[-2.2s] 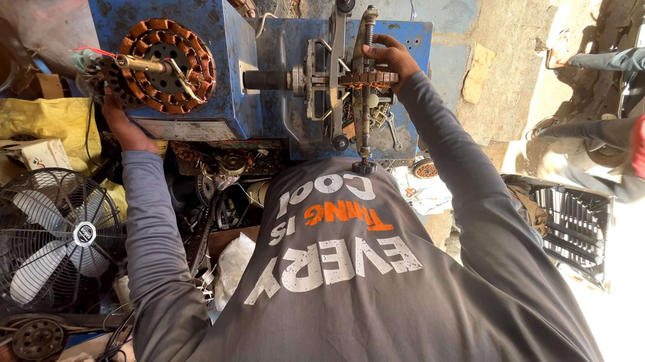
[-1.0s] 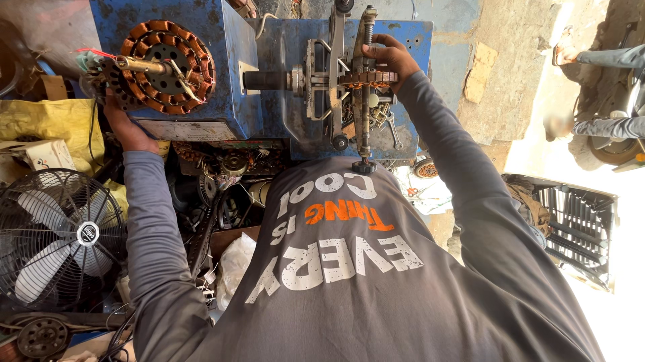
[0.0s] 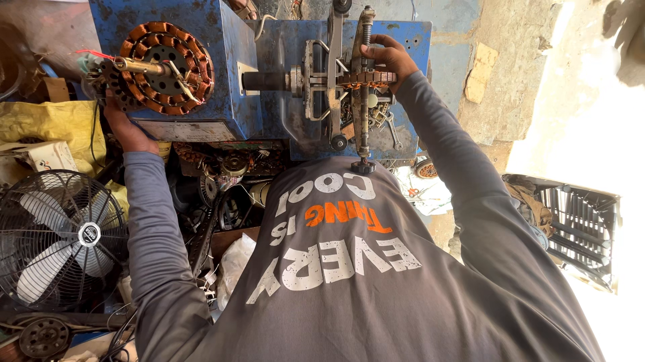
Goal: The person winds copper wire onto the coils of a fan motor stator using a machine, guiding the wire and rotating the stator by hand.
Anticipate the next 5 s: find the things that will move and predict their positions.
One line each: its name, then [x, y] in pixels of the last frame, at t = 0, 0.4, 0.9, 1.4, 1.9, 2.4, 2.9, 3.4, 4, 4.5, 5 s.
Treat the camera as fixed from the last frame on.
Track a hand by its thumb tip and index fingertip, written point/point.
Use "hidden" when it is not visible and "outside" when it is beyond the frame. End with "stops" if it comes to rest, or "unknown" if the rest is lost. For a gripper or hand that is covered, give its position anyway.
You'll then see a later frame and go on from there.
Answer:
fan motor stator with partial copper windings: [367, 78] [367, 79] [367, 78] [367, 77] [372, 78] [374, 81] [389, 85] [392, 75] [393, 80] stops
left hand: [105, 92]/[121, 76] [104, 92]/[121, 75] [104, 91]/[121, 73] [103, 91]/[121, 74] [125, 127]/[122, 122] [401, 84]/[395, 56] [409, 83]/[403, 59] [363, 54]/[375, 53] [396, 56]/[390, 53] [394, 55]/[387, 51] [384, 65]/[377, 61]
right hand: [364, 48]/[366, 38] [364, 47]/[365, 38] [365, 47]/[366, 38] [365, 47]/[366, 38] [382, 82]/[402, 66] [364, 82]/[385, 61] [364, 83]/[384, 68] [392, 81]/[406, 65] [417, 81]/[420, 65] [392, 86]/[413, 59] [411, 79]/[395, 73]

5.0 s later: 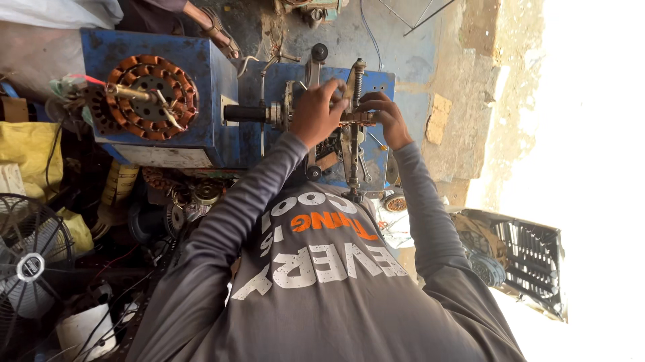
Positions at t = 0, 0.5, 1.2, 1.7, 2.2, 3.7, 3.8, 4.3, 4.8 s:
fan motor stator with partial copper windings: [357, 117] [347, 114] [350, 114] [356, 115] [341, 117] [328, 124] [329, 121] [326, 117] [326, 117]
left hand: [349, 103]/[343, 99] [335, 151]/[339, 150] [342, 91]/[333, 88] [341, 68]/[335, 70] [336, 63]/[330, 61] [349, 65]/[341, 64] [350, 66]/[342, 65] [288, 105]/[283, 92] [29, 127]/[29, 108]
right hand: [373, 115]/[359, 110] [356, 119]/[363, 109] [372, 119]/[371, 114] [374, 103]/[372, 108] [354, 114]/[356, 101] [350, 110]/[335, 113] [348, 110]/[335, 113] [397, 72]/[372, 68] [349, 104]/[354, 84]

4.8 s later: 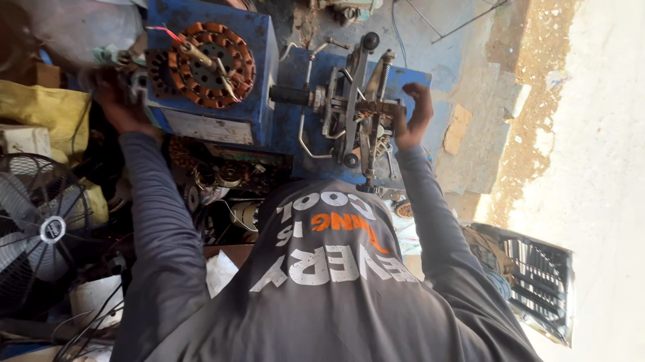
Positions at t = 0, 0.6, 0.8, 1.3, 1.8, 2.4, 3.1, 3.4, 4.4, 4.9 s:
left hand: [98, 83]/[99, 67] [120, 95]/[123, 97] [121, 128]/[106, 133] [281, 164]/[281, 166] [267, 158]/[267, 156] [126, 93]/[138, 82] [138, 80]/[151, 67] [142, 85]/[151, 73] [149, 70]/[167, 68] [146, 70]/[162, 68]
right hand: [400, 101]/[407, 84] [374, 120]/[387, 97] [374, 119]/[391, 91] [373, 119]/[386, 96] [373, 118]/[387, 96] [373, 117]/[388, 96] [369, 113]/[383, 91] [369, 115]/[383, 93] [365, 112]/[384, 89] [361, 113]/[384, 81]

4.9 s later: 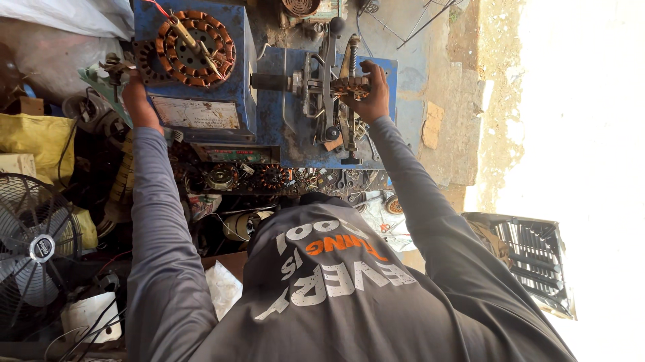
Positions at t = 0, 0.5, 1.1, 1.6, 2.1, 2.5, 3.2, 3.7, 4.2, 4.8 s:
right hand: [344, 98]/[362, 64] [340, 96]/[368, 58] [341, 95]/[367, 61] [342, 96]/[366, 66] [339, 96]/[365, 65] [340, 96]/[361, 73] [342, 99]/[363, 73] [343, 98]/[363, 75] stops

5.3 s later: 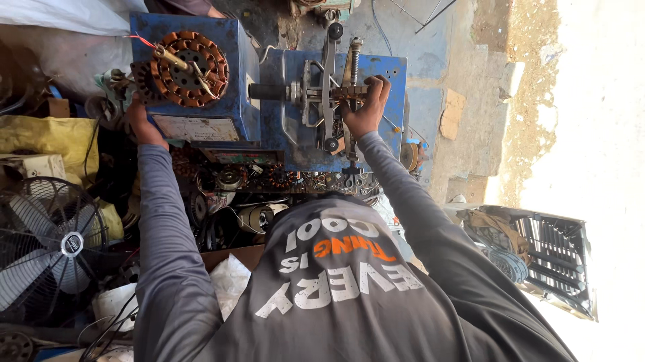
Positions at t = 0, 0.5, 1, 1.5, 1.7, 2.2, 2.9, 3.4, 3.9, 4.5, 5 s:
right hand: [344, 99]/[368, 81] [350, 103]/[371, 81] [409, 62]/[390, 58] [378, 60]/[365, 62] stops

